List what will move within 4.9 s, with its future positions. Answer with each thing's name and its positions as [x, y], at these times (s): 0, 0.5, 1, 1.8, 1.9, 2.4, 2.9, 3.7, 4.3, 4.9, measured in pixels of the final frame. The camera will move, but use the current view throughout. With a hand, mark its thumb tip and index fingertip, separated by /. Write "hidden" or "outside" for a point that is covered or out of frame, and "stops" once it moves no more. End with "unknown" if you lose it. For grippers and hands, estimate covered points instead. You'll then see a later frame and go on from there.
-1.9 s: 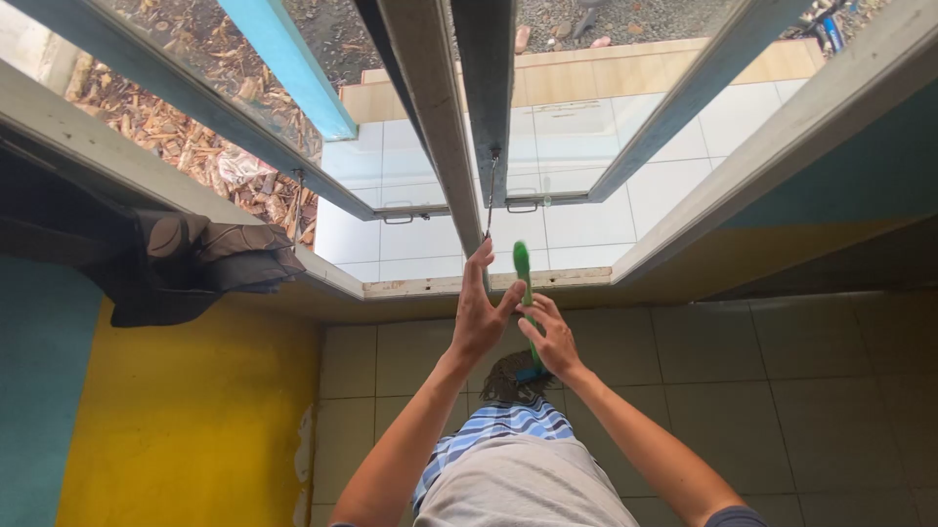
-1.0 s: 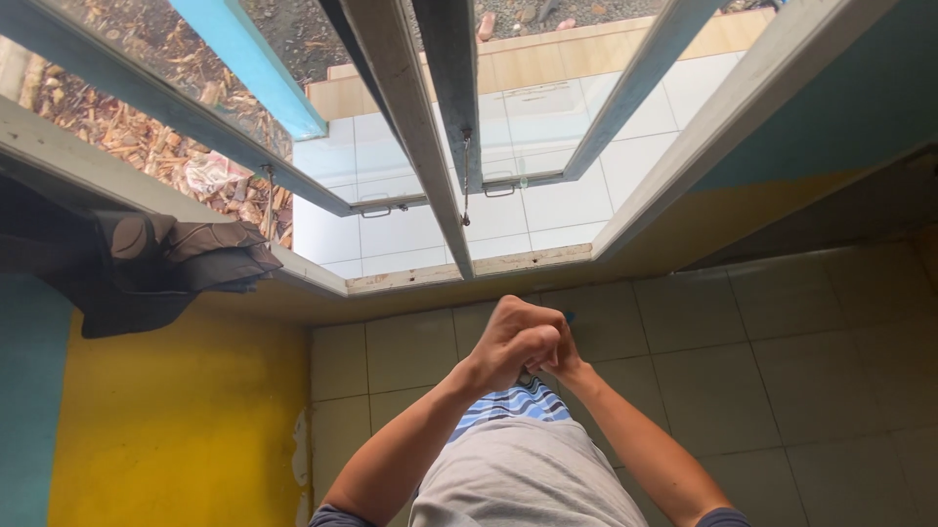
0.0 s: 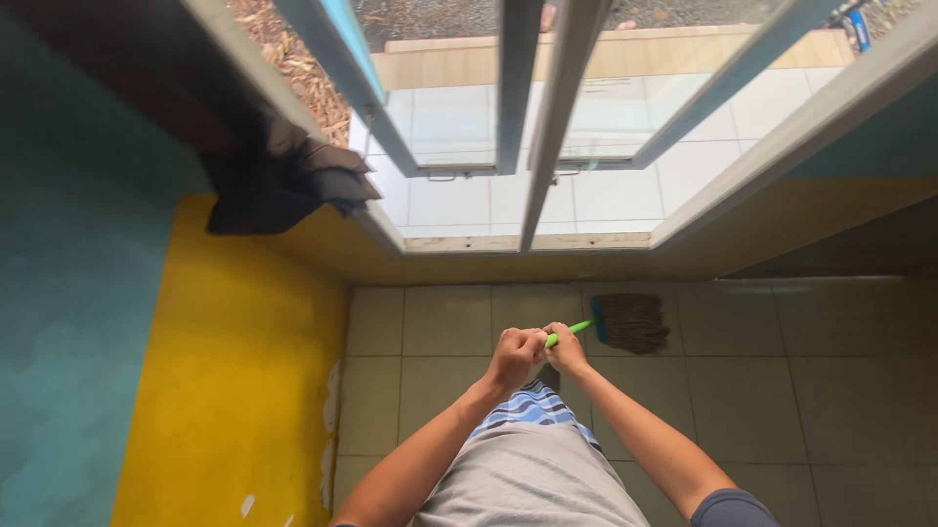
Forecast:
string mop with green handle: [583, 325] [379, 363] [355, 419] [717, 413] [729, 418] [659, 457] [440, 506] outside outside outside
left hand: [541, 337]/[534, 359] [343, 401]/[353, 423] [386, 481]/[381, 501] [728, 477]/[713, 484] [724, 466]/[706, 479] [638, 509]/[615, 510] outside outside outside outside
right hand: [542, 340]/[544, 332] [369, 381]/[374, 370] [386, 450]/[389, 444] [661, 424]/[669, 425] [668, 424]/[676, 425] [601, 452]/[606, 452] [436, 506]/[434, 487] outside outside outside

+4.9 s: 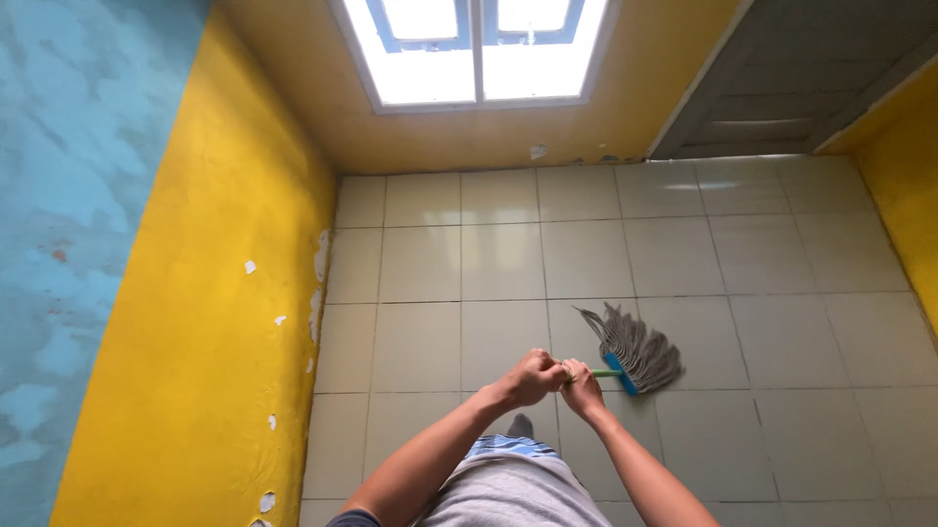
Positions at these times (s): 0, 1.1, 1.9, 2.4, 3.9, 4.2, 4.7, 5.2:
string mop with green handle: [605, 373] [299, 408] [532, 439] [634, 485] outside outside outside outside
left hand: [562, 370]/[547, 384] [324, 452]/[326, 462] [588, 521]/[575, 523] [610, 525]/outside outside outside outside outside
right hand: [559, 374]/[562, 371] [333, 443]/[337, 432] [532, 451]/[540, 437] [580, 485]/[586, 486] outside outside outside outside

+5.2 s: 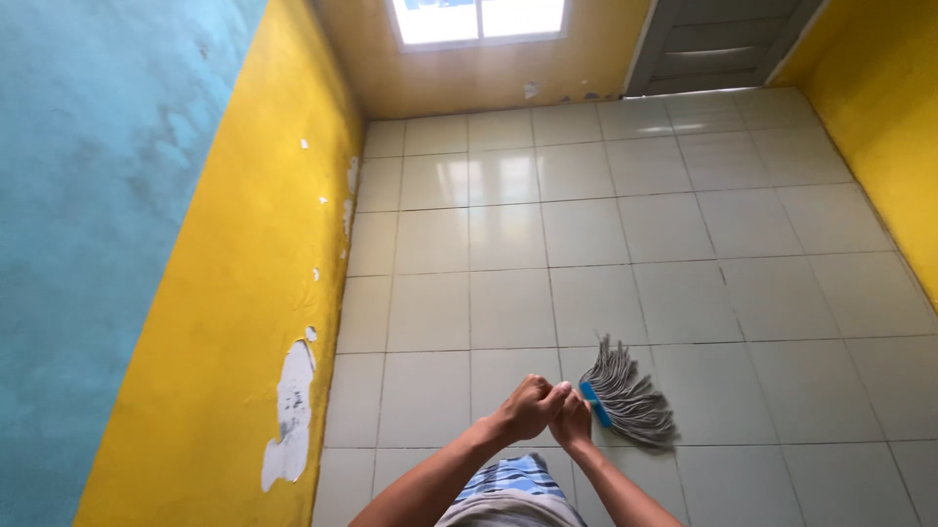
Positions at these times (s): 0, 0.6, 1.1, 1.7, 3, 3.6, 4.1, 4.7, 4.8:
string mop with green handle: [589, 404] [377, 420] [364, 485] [621, 492] outside outside outside outside outside
left hand: [567, 386]/[549, 416] [389, 456]/[386, 454] [390, 518]/outside outside outside outside outside outside outside
right hand: [547, 394]/[556, 398] [382, 448]/[386, 448] [394, 497]/[390, 491] [600, 515]/[606, 509] outside outside outside outside outside

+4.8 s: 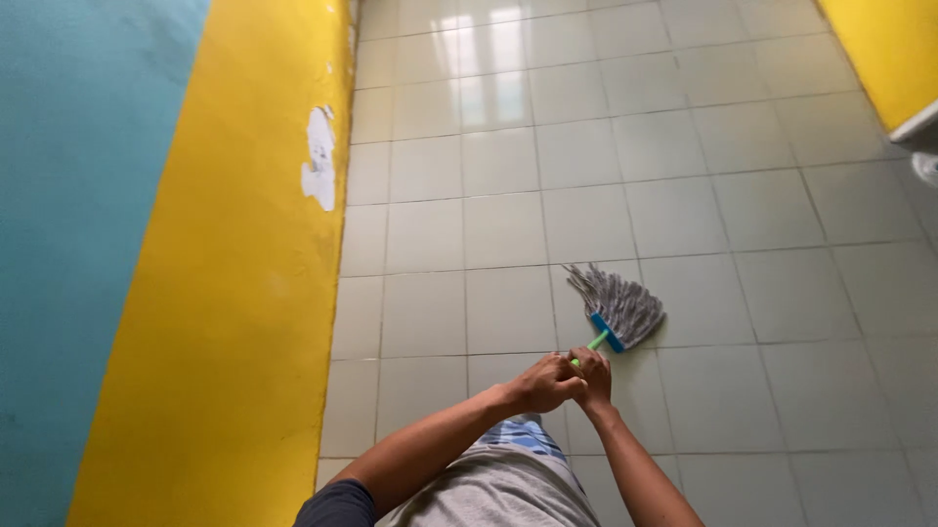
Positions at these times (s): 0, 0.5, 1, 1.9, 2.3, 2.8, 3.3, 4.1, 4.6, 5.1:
string mop with green handle: [598, 340] [524, 332] [376, 353] [463, 380] [589, 385] [645, 391] [515, 393] [367, 463] [513, 437] [646, 402]
left hand: [580, 386]/[576, 387] [507, 394]/[504, 397] [388, 399]/[390, 409] [475, 398]/[467, 417] [594, 402]/[581, 413] [604, 393]/[587, 406] [496, 410]/[497, 420] [422, 492]/[429, 495] [533, 478]/[525, 495] [688, 470]/[682, 473]
right hand: [563, 361]/[571, 361] [506, 366]/[510, 363] [397, 384]/[394, 374] [468, 398]/[471, 395] [564, 391]/[573, 394] [593, 385]/[597, 387] [492, 401]/[492, 392] [407, 486]/[414, 478] [505, 459]/[510, 452] [625, 417]/[633, 422]

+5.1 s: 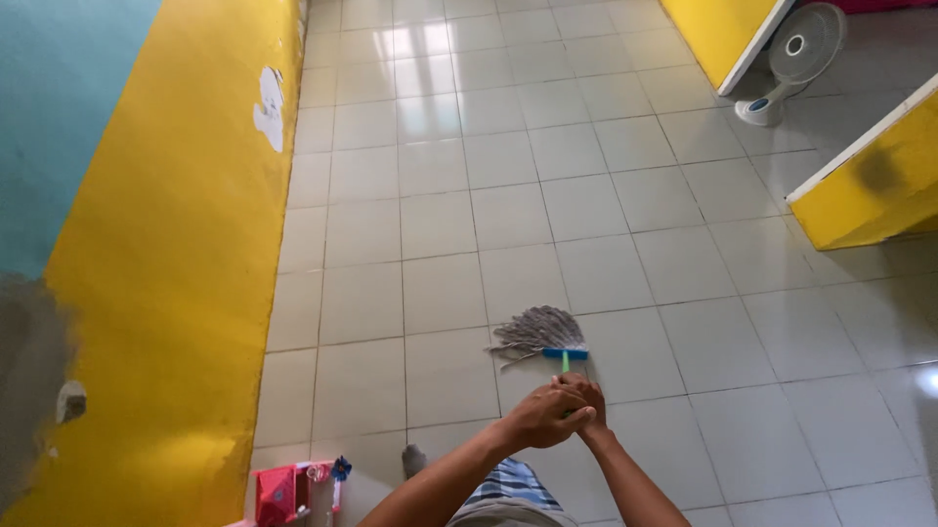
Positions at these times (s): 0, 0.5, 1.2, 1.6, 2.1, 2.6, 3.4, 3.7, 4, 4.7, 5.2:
string mop with green handle: [566, 363] [550, 371] [355, 401] [321, 425] [455, 387] [581, 312] [582, 312] [517, 314] [459, 357] [527, 258] [556, 173]
left hand: [589, 414]/[587, 419] [511, 394]/[507, 420] [366, 450]/[370, 462] [382, 489]/[379, 499] [474, 430]/[464, 445] [607, 325]/[592, 336] [567, 312]/[562, 326] [541, 327]/[539, 343] [501, 347]/[500, 356] [565, 233]/[552, 230] [588, 208]/[586, 192]
right hand: [552, 382]/[560, 386] [514, 398]/[516, 389] [372, 440]/[365, 415] [359, 461]/[367, 451] [455, 415]/[458, 402] [566, 345]/[570, 340] [553, 332]/[550, 327] [515, 341]/[507, 337] [476, 372]/[478, 376] [532, 276]/[528, 268] [556, 219]/[555, 209]

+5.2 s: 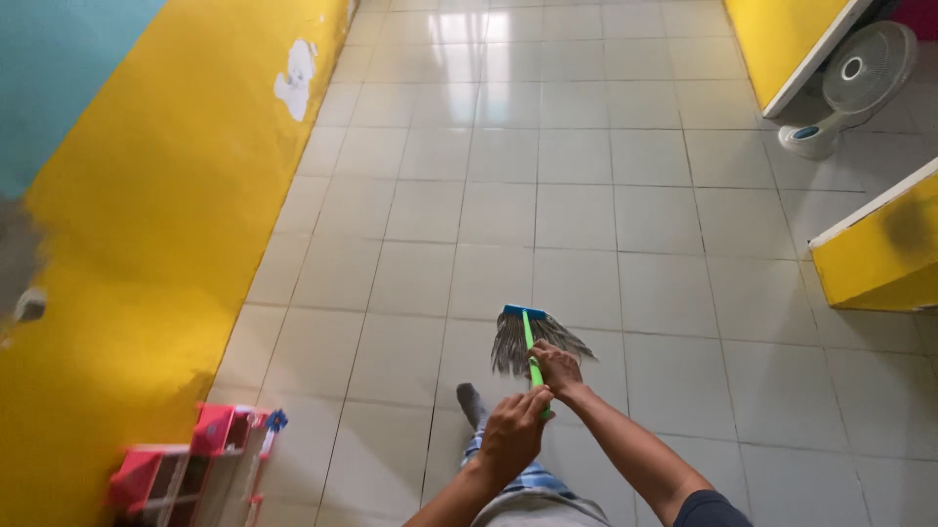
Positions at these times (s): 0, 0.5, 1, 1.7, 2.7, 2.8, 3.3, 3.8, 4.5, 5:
string mop with green handle: [528, 334] [526, 309] [532, 231] [517, 148] [527, 44] [530, 23] outside outside outside outside
left hand: [549, 417]/[548, 395] [559, 369]/[571, 348] [557, 292]/[565, 274] [521, 201]/[526, 194] [547, 77]/[551, 65] [554, 53]/[562, 47] [541, 1]/[547, 5] outside outside outside
right hand: [527, 373]/[528, 359] [536, 350]/[539, 329] [536, 280]/[538, 263] [508, 204]/[511, 193] [524, 82]/[525, 84] [530, 66]/[533, 65] [528, 19]/[526, 12] outside outside outside

